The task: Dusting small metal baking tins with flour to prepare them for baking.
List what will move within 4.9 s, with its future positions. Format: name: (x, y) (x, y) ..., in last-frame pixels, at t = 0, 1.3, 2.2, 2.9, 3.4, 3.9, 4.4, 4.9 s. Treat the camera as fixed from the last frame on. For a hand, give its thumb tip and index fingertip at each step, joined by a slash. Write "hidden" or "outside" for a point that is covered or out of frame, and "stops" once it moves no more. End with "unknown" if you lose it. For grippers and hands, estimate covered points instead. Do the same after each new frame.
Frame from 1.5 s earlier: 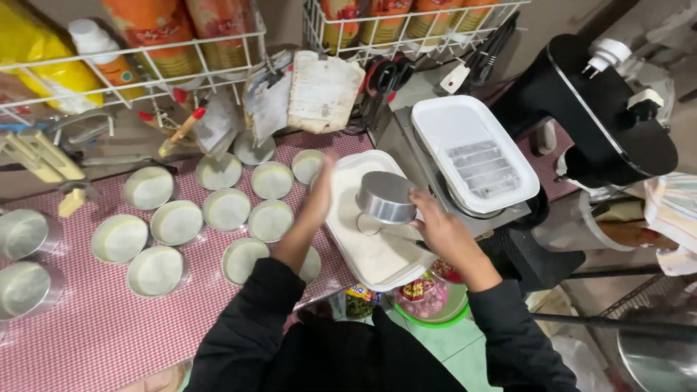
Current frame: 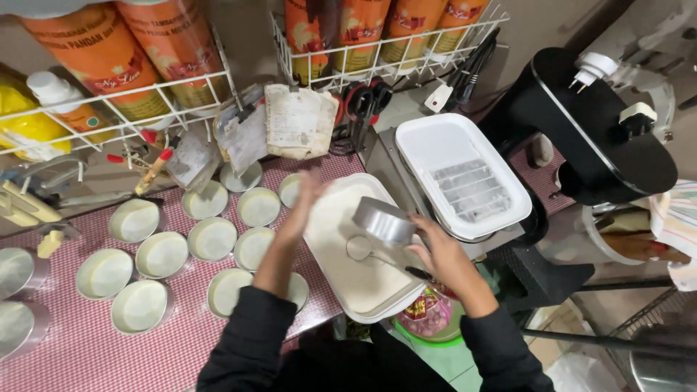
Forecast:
small round metal baking tin: (383, 221) (378, 240) (105, 342) (77, 332) stops
small round metal baking tin: (15, 329) (15, 329) (15, 329) (15, 329) (0, 341) outside (312, 232) (335, 228)
metal ladle spoon with black handle: (387, 260) (387, 260) (387, 260) (387, 260) (374, 259) (352, 261) (402, 236) (408, 223)
left hand: (302, 169)/(328, 170) (354, 195)/(363, 198) (15, 390)/(33, 376) (33, 340)/(43, 340) (1, 365)/outside (23, 355)/outside (290, 246)/(276, 234) (314, 240)/(298, 227)
right hand: (408, 246)/(410, 218) (397, 266)/(404, 234) (140, 339)/(141, 339) (396, 268)/(409, 249) (391, 273)/(405, 284) (369, 281)/(369, 268) (436, 272)/(435, 250) (430, 269)/(433, 245)

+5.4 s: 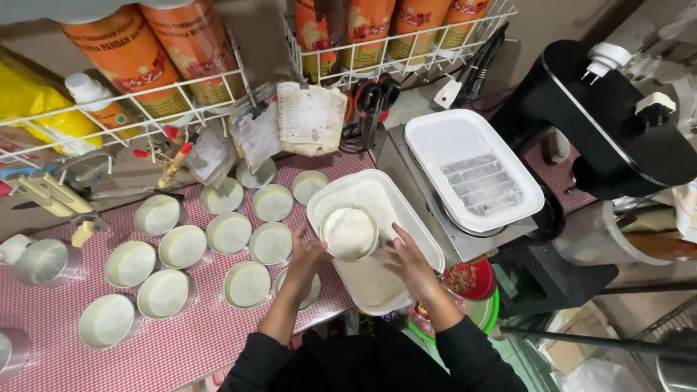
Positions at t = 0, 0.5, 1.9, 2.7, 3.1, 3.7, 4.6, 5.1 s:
small round metal baking tin: (350, 232) (373, 222) (375, 225) (378, 221) (380, 226) (381, 226) (376, 230) (380, 218)
left hand: (326, 242)/(303, 223) (315, 242)/(287, 224) (355, 238)/(357, 209) (357, 230)/(360, 202) (371, 236)/(377, 214) (367, 235)/(371, 209) (364, 234)/(374, 214) (359, 223)/(364, 203)
right hand: (397, 239)/(395, 225) (396, 229)/(398, 218) (396, 236)/(396, 206) (398, 242)/(400, 216) (389, 246)/(391, 219) (396, 251)/(404, 213) (387, 250)/(391, 220) (398, 236)/(402, 217)

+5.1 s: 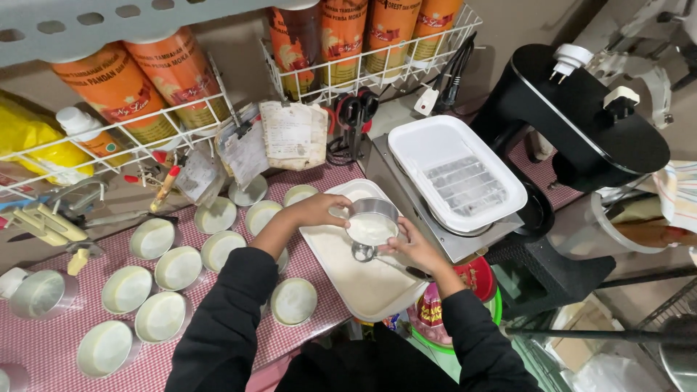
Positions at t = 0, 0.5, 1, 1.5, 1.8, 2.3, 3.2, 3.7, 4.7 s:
small round metal baking tin: (372, 221) (366, 235) (375, 227) (376, 223) (373, 224) (372, 217) (379, 219) (390, 212) (210, 348)
left hand: (351, 227)/(355, 208) (361, 241)/(364, 223) (316, 184)/(325, 167) (318, 187)/(336, 173) (344, 196)/(363, 188) (313, 174)/(319, 172) (324, 187)/(321, 185) (263, 187)/(263, 174) outside
right hand: (392, 239)/(395, 220) (381, 252)/(382, 225) (396, 231)/(391, 229) (398, 227)/(389, 230) (397, 226)/(389, 223) (388, 240)/(392, 209) (392, 242)/(401, 213) (410, 225)/(422, 217) (195, 379)/(205, 327)

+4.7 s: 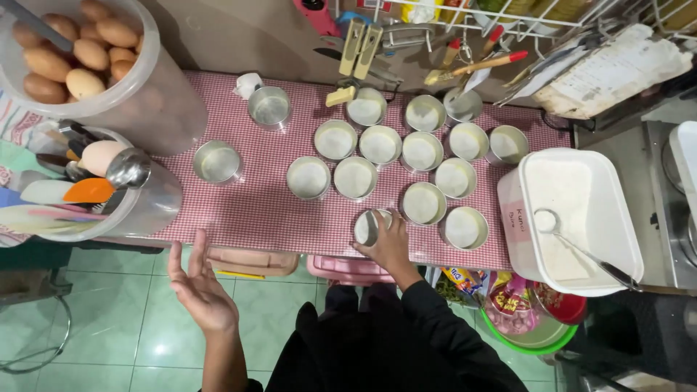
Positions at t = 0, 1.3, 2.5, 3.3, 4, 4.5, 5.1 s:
small round metal baking tin: (372, 228) (376, 225) (445, 213) (615, 218) (567, 215) (578, 213) (601, 209)
left hand: (173, 284)/(178, 243) (213, 267)/(212, 232) (419, 200)/(435, 194) (575, 149)/(575, 156) (585, 166)/(559, 170) (603, 168)/(584, 171) (577, 139)/(558, 145)
right hand: (353, 244)/(374, 209) (357, 240)/(382, 213) (474, 236)/(495, 206) (651, 250)/(675, 224) (619, 249)/(641, 224) (628, 243)/(651, 216) (652, 237)/(656, 221)

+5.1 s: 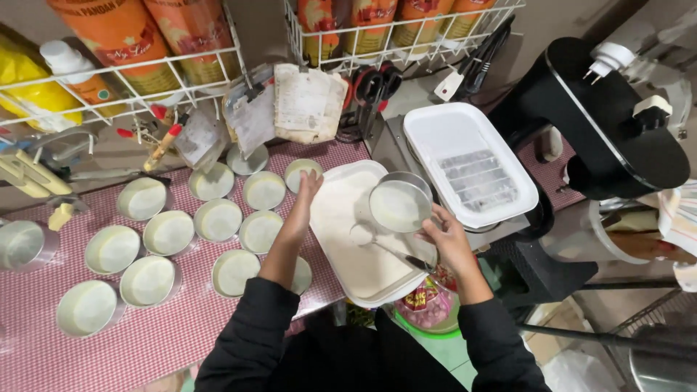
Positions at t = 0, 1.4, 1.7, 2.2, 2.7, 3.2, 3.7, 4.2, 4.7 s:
small round metal baking tin: (400, 203) (390, 269) (396, 273) (226, 288) (157, 313) stops
small round metal baking tin: outside outside outside outside outside outside (138, 273) (315, 233) (358, 222)
metal ladle spoon with black handle: (392, 249) (392, 249) (392, 249) (392, 249) (392, 249) (392, 247) (385, 244) (397, 250) (402, 237)
left hand: (298, 170)/(314, 171) (32, 304)/(23, 275) outside outside outside outside (124, 307)/(127, 289) (301, 243)/(295, 235) (338, 226)/(330, 224)
right hand: (424, 219)/(427, 201) (398, 299)/(395, 278) (397, 301)/(403, 277) (244, 288)/(252, 293) (166, 332)/(177, 333) (426, 254)/(434, 235) (412, 258)/(409, 247) (422, 273)/(421, 259) (430, 273)/(421, 258)

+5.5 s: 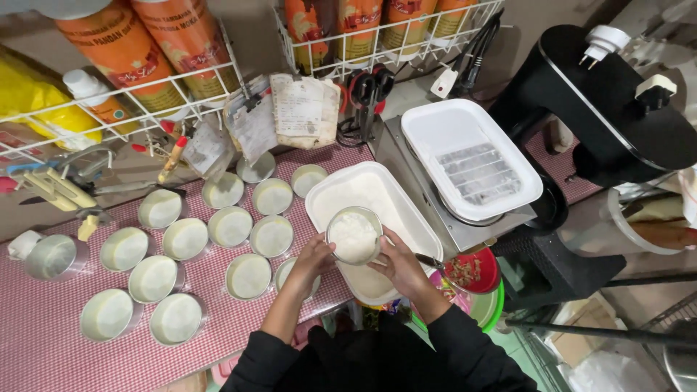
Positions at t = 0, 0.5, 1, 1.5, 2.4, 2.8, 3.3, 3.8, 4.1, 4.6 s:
small round metal baking tin: (355, 235) (358, 224) (373, 210) (373, 218) (375, 211) (375, 218) (381, 210) (373, 219) (381, 217) (381, 207)
left hand: (335, 242)/(331, 233) (292, 234)/(290, 225) (314, 236)/(310, 223) (352, 238)/(350, 208) (356, 217)/(358, 190) (368, 226)/(374, 205) (362, 216)/(363, 188) (365, 225)/(371, 205) (376, 224)/(381, 201) (360, 216)/(362, 189)
right hand: (382, 237)/(379, 225) (382, 230)/(386, 221) (396, 216)/(398, 204) (395, 235)/(397, 198) (395, 224)/(397, 202) (389, 232)/(387, 204) (405, 225)/(409, 201) (387, 235)/(385, 203) (391, 232)/(393, 203) (399, 223)/(408, 202)

